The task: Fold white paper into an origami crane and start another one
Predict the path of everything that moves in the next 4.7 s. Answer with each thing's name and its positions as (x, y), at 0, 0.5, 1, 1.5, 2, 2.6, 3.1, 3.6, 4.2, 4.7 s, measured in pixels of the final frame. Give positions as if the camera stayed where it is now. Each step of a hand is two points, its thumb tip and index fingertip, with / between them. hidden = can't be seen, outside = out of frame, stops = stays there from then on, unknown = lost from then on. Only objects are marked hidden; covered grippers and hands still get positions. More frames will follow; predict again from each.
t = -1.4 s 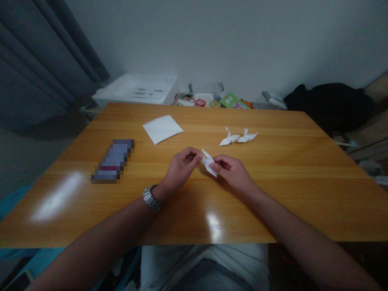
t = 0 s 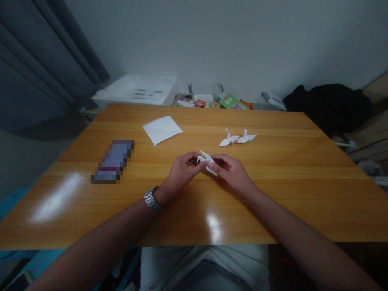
white origami crane: (207, 162) (206, 159) (209, 161) (209, 160) (208, 158) (207, 159) (206, 168) (209, 163) (217, 151) (220, 145)
left hand: (207, 163)/(204, 162) (207, 162)/(202, 159) (204, 160)/(210, 155) (204, 158)/(201, 162) (202, 156)/(199, 161) (200, 154)/(198, 156) (203, 158)/(201, 161) (195, 150)/(196, 149) (199, 156)/(198, 158) (199, 157)/(199, 158)
right hand: (209, 165)/(208, 160) (211, 162)/(213, 164) (215, 159)/(215, 162) (217, 157)/(217, 161) (218, 155)/(219, 160) (216, 159)/(217, 162) (212, 169)/(209, 163) (215, 162)/(216, 162) (222, 151)/(223, 152) (225, 146)/(225, 147)

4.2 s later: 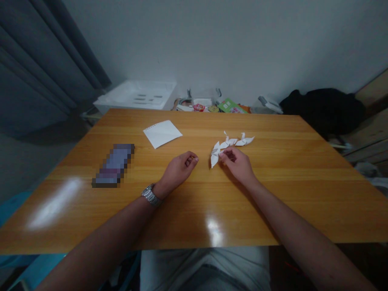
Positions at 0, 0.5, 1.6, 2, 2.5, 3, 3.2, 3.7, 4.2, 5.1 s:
white origami crane: (216, 154) (218, 148) (221, 141) stops
white perforated paper sheet: (162, 133) (162, 133) (162, 133) (162, 133) (162, 133) (163, 130) (162, 130) (161, 129) (160, 127) (201, 169)
left hand: (198, 159)/(197, 161) (199, 160)/(198, 161) (199, 165)/(199, 166) (199, 166)/(199, 167) (192, 156)/(194, 157) (168, 141)/(168, 137) (166, 142)/(165, 138) (163, 139)/(162, 140) (159, 135)/(158, 134) (197, 187)/(201, 182)
right hand: (221, 154)/(222, 155) (224, 149)/(224, 150) (212, 165)/(213, 169) (211, 166)/(213, 171) (211, 167)/(212, 171) (210, 166)/(208, 164) (211, 164)/(209, 160) (212, 164)/(209, 161) (211, 163)/(209, 162) (215, 161)/(211, 159)

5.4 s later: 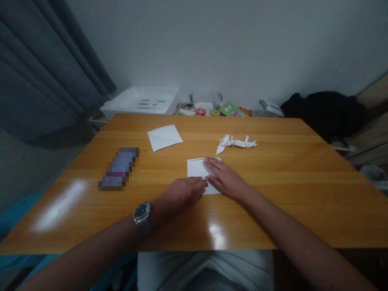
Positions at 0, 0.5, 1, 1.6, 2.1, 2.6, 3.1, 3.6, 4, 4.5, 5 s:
left hand: (203, 191)/(207, 188) (202, 175)/(201, 162) (202, 177)/(201, 162) (203, 178)/(201, 162) (207, 195)/(207, 170) (205, 189)/(208, 171) (205, 187)/(206, 173) (202, 173)/(202, 164) (202, 175)/(200, 163) (201, 175)/(200, 168) (200, 168)/(201, 164)
right hand: (208, 178)/(202, 164) (207, 177)/(202, 164) (204, 181)/(201, 163) (212, 176)/(211, 159) (211, 176)/(210, 159) (213, 186)/(206, 173) (214, 180)/(211, 179) (213, 173)/(212, 171) (212, 173)/(210, 163) (212, 174)/(212, 166) (214, 170)/(214, 166)

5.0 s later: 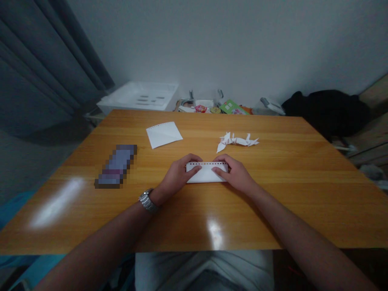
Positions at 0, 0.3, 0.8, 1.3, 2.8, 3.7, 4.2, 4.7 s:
left hand: (200, 166)/(201, 162) (200, 165)/(201, 162) (201, 166)/(201, 164) (201, 165)/(201, 164) (201, 166)/(202, 165) (200, 166)/(202, 165) (200, 168)/(202, 168) (201, 171)/(203, 171)
right hand: (214, 169)/(214, 164) (215, 166)/(215, 162) (216, 167)/(216, 164) (216, 168)/(215, 164) (215, 169)/(214, 165) (215, 168)/(214, 165) (215, 169)/(212, 166) (214, 175)/(212, 173)

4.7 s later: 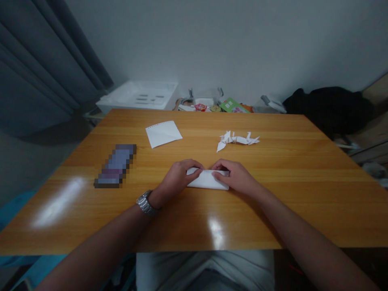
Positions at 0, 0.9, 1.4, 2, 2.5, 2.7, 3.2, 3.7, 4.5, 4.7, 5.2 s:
white perforated paper sheet: (207, 179) (211, 167) (210, 167) (210, 167) (211, 166) (211, 164) (210, 165) (210, 167) (213, 187) (214, 187) (209, 183)
left hand: (201, 170)/(203, 171) (204, 164)/(201, 160) (210, 171)/(209, 167) (209, 170)/(209, 168) (206, 163)/(208, 167) (200, 158)/(204, 165) (199, 159)/(204, 163) (197, 157)/(199, 161) (204, 165)/(204, 169) (203, 162)/(203, 167) (199, 160)/(199, 166)
right hand: (215, 174)/(212, 172) (218, 163)/(215, 166) (217, 162)/(215, 165) (217, 162)/(214, 165) (218, 161)/(215, 164) (219, 161)/(216, 164) (218, 161)/(217, 164) (217, 162)/(215, 166) (216, 164)/(216, 170) (216, 164)/(217, 169) (214, 166)/(214, 174)

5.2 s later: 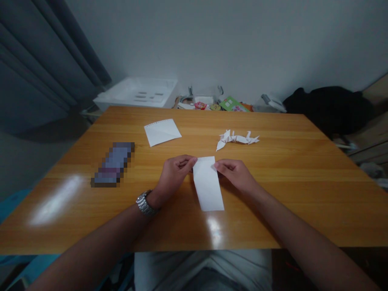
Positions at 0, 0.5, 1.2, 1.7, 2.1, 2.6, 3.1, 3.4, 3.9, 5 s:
white perforated paper sheet: (208, 183) (209, 176) (207, 175) (209, 172) (207, 172) (209, 170) (210, 169) (209, 171) (210, 175) (205, 173)
left hand: (198, 159)/(198, 165) (200, 159)/(201, 163) (197, 159)/(196, 164) (200, 161)/(199, 165) (199, 161)/(197, 165) (200, 160)/(199, 164) (202, 163)/(202, 169) (203, 165)/(201, 171) (204, 167)/(202, 173) (203, 164)/(200, 170)
right hand: (214, 165)/(214, 173) (214, 164)/(214, 170) (213, 166)/(212, 172) (215, 163)/(213, 169) (214, 164)/(212, 169) (215, 163)/(214, 168) (216, 162)/(215, 168) (217, 161)/(216, 166) (220, 158)/(222, 165) (211, 169)/(212, 174)

